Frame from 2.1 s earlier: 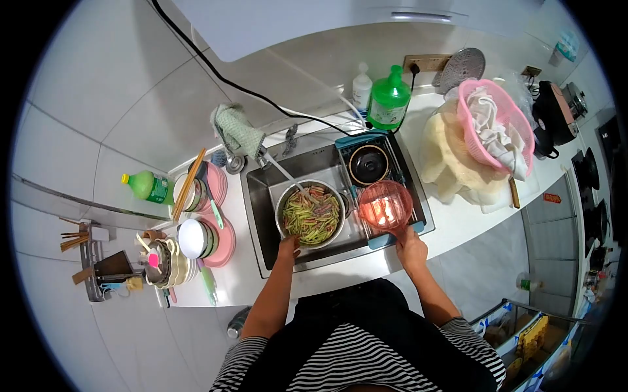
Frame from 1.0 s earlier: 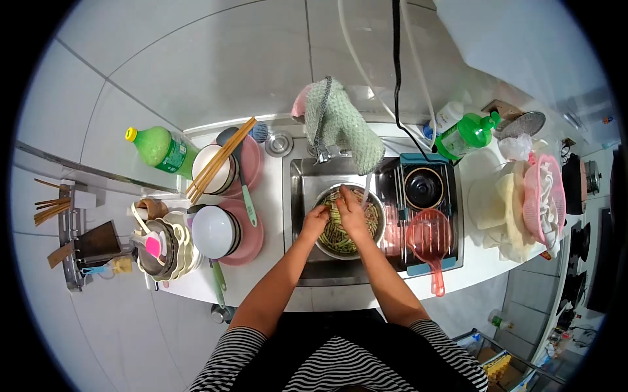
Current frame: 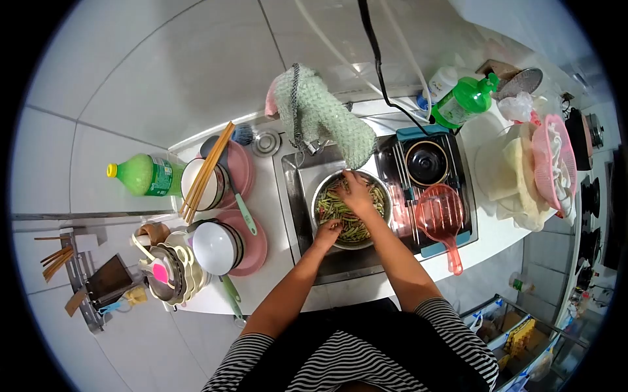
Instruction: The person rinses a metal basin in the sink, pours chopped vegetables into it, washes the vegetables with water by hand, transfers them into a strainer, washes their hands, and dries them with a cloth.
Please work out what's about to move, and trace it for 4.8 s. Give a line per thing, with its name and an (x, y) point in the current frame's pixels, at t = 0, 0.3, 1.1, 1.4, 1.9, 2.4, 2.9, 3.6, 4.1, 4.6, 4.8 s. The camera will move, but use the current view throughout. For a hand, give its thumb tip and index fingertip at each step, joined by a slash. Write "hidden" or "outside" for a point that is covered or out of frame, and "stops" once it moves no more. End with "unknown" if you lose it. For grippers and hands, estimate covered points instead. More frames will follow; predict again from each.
chopped green and red vegetable stems: (347, 212) (351, 209) (345, 200) (342, 211) (345, 205) (346, 212) (347, 210) (351, 206) (353, 201) stops
left hand: (342, 226)/(340, 220) (336, 204)/(320, 201) (338, 214)/(326, 204) (333, 219)/(324, 209) (333, 223)/(329, 214) (327, 229)/(330, 228) (325, 224)/(328, 222) stops
right hand: (338, 189)/(346, 170) (359, 206)/(372, 198) (348, 208)/(349, 191) (345, 208)/(346, 190) (354, 215)/(351, 200) (335, 209)/(340, 195) (351, 227)/(346, 207) (349, 206)/(349, 195) (358, 230)/(348, 211) (358, 214)/(349, 196) (343, 214)/(333, 188)

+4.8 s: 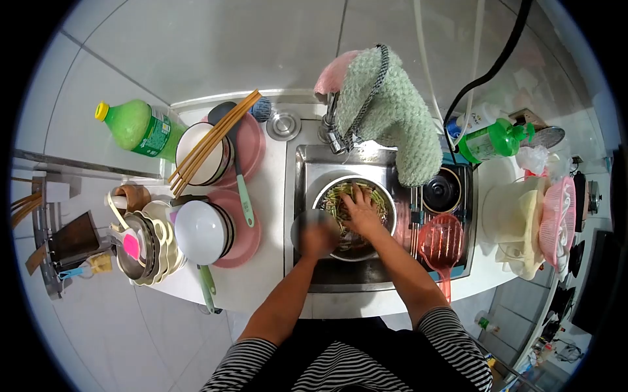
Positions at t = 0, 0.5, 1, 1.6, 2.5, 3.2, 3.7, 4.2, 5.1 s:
right hand: (346, 222)/(342, 193) (344, 221)/(349, 208) (356, 237)/(373, 203) (354, 219)/(357, 206) (355, 228)/(354, 210) (341, 215)/(346, 213) (341, 244)/(332, 233) (345, 215)/(348, 210) (356, 224)/(354, 206)

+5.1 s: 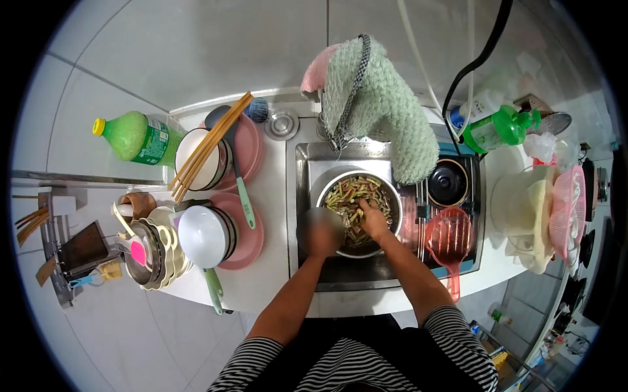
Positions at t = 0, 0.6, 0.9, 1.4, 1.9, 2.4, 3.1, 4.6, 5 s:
chopped green and red vegetable stems: (357, 206) (352, 199) (358, 200) (355, 213) (355, 213) (358, 221) (356, 205) (357, 201) (351, 208)
left hand: (332, 232)/(326, 218) (341, 208)/(336, 209) (347, 209)/(340, 212) (335, 208)/(327, 202) (341, 197)/(339, 199) (351, 213)/(345, 196) (355, 199)/(349, 200) (352, 213)/(345, 204) (352, 219)/(328, 209)
right hand: (361, 221)/(358, 202) (346, 209)/(354, 208) (357, 208)/(365, 215) (361, 196)/(364, 180) (353, 199)/(355, 199) (363, 208)/(358, 189) (360, 199)/(365, 196) (362, 210)/(368, 196) (357, 209)/(353, 185)

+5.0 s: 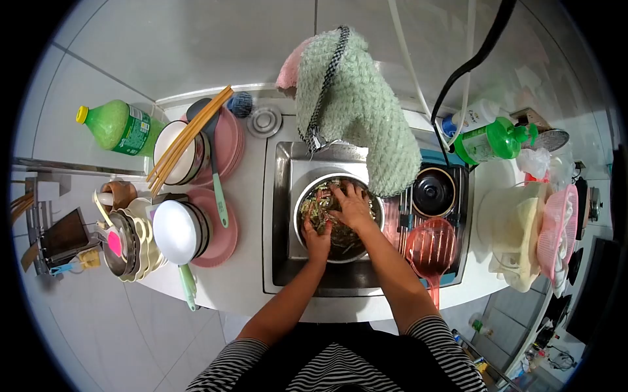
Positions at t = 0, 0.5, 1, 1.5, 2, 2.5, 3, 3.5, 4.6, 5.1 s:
chopped green and red vegetable stems: (331, 212) (339, 212) (343, 217) (339, 211) (332, 215) (336, 213) (339, 214) (339, 227) (338, 217) (336, 213)
left hand: (331, 222)/(307, 211) (329, 208)/(323, 208) (332, 212)/(327, 195) (338, 205)/(326, 201) (330, 230)/(317, 221) (322, 204)/(325, 209) (337, 221)/(330, 205) (340, 216)/(332, 197) (339, 215)/(327, 202) (320, 219)/(321, 227)
right hand: (337, 212)/(335, 188) (345, 205)/(350, 206) (360, 214)/(368, 200) (346, 205)/(351, 204) (329, 222)/(329, 201) (325, 207)/(334, 198) (348, 220)/(349, 206) (342, 203)/(349, 193) (345, 215)/(351, 210) (353, 215)/(357, 222)

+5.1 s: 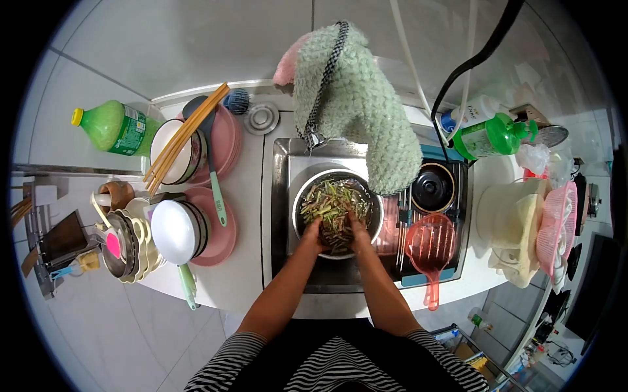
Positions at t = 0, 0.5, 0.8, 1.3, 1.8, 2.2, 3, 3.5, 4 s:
left hand: (319, 216)/(320, 223) (324, 209)/(323, 213) (330, 210)/(327, 203) (324, 208)/(322, 215) (332, 211)/(324, 208) (329, 220)/(315, 201) (334, 227)/(327, 202) (330, 199)/(320, 196) (322, 216)/(313, 202)
right hand: (351, 211)/(356, 217) (349, 206)/(352, 204) (348, 219)/(352, 207) (337, 208)/(343, 213) (345, 208)/(348, 211) (355, 213)/(374, 202) (342, 218)/(348, 195) (339, 200)/(347, 196) (330, 211)/(334, 189)

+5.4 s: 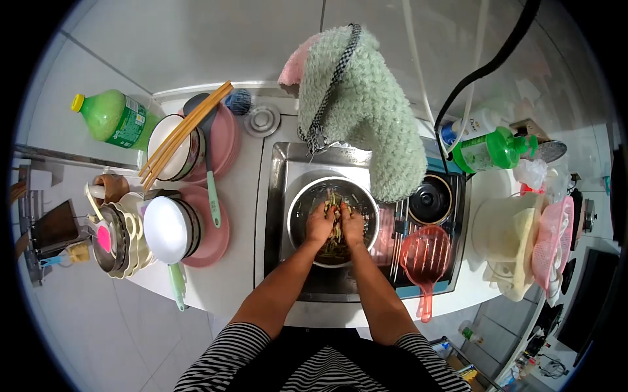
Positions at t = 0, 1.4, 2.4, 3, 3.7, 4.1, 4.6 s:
left hand: (333, 208)/(327, 205) (330, 229)/(319, 212) (322, 231)/(306, 220) (328, 218)/(316, 215) (324, 207)/(313, 203) (328, 219)/(326, 210) (339, 204)/(327, 197)
right hand: (341, 206)/(342, 215) (338, 239)/(348, 220) (345, 223)/(359, 205) (337, 221)/(344, 210) (330, 203)/(334, 203) (345, 223)/(350, 211) (339, 205)/(344, 202)

